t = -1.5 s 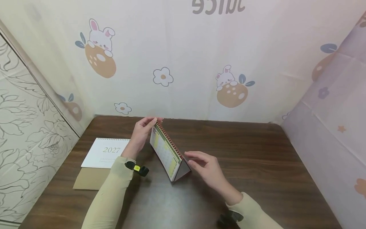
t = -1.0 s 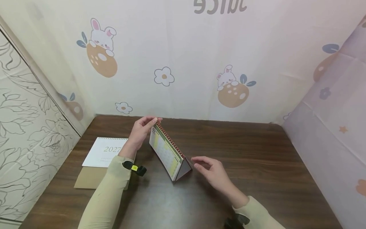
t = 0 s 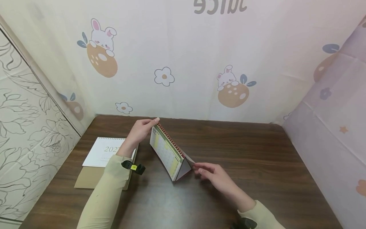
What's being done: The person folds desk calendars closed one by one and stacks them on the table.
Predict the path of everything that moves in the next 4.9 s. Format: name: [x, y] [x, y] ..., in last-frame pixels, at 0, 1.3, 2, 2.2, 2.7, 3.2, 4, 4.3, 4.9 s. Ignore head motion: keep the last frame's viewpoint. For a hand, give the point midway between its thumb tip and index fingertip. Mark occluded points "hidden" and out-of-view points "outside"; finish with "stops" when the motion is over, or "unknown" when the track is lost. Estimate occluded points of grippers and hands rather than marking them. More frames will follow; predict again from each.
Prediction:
red 2027 desk calendar: [169, 152] [171, 148] [173, 146] [173, 145] [172, 144] [172, 145] [159, 145] [157, 150] [159, 153]
left hand: [163, 121] [162, 119] [161, 119] [162, 119] [156, 116] [147, 113] [137, 116] [137, 118] [145, 125]
right hand: [201, 168] [210, 150] [207, 141] [204, 141] [200, 140] [194, 144] [183, 158] [181, 162] [180, 165]

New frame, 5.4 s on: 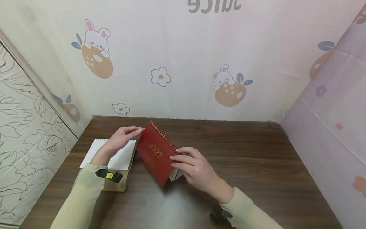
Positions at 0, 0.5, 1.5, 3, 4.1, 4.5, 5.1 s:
red 2027 desk calendar: [158, 154] [162, 153] [164, 152] [166, 152] [167, 151] stops
left hand: [147, 131] [152, 133] [153, 132] [156, 133] [155, 132] [155, 131] [156, 129]
right hand: [179, 166] [180, 168] [180, 168] [189, 161] [193, 156] stops

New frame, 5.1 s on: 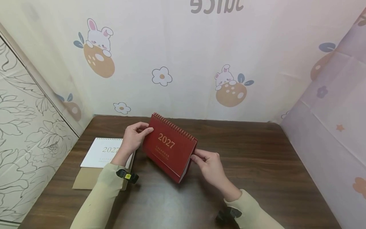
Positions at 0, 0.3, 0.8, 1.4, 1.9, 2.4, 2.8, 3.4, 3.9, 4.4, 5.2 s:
red 2027 desk calendar: [170, 148] [170, 150] [168, 154] [168, 156] [168, 156] [168, 158] [171, 162] [171, 165] stops
left hand: [157, 128] [157, 128] [158, 130] [158, 131] [159, 132] [160, 135] [160, 138] [159, 144] stops

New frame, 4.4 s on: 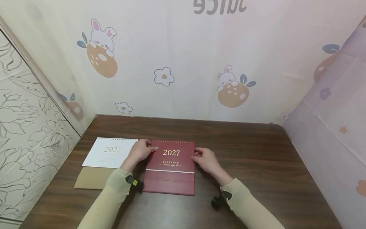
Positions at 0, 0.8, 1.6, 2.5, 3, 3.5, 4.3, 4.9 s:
left hand: [159, 147] [160, 146] [168, 155] [171, 167] [173, 167] [173, 167] [166, 155] [158, 153]
right hand: [198, 154] [200, 154] [190, 162] [186, 180] [185, 181] [184, 180] [195, 165] [199, 164]

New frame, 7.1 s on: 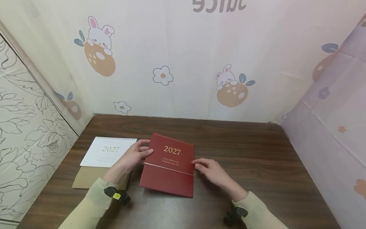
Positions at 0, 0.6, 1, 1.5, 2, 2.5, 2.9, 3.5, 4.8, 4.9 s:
red 2027 desk calendar: [169, 165] [169, 165] [168, 163] [163, 163] [153, 163] [140, 162] [134, 163] [129, 162] [117, 163] [116, 163]
left hand: [157, 146] [155, 146] [153, 146] [150, 145] [143, 144] [130, 144] [124, 146] [118, 148] [103, 148] [102, 148]
right hand: [199, 165] [200, 161] [198, 159] [193, 160] [183, 159] [170, 159] [163, 158] [158, 159] [147, 162] [145, 163]

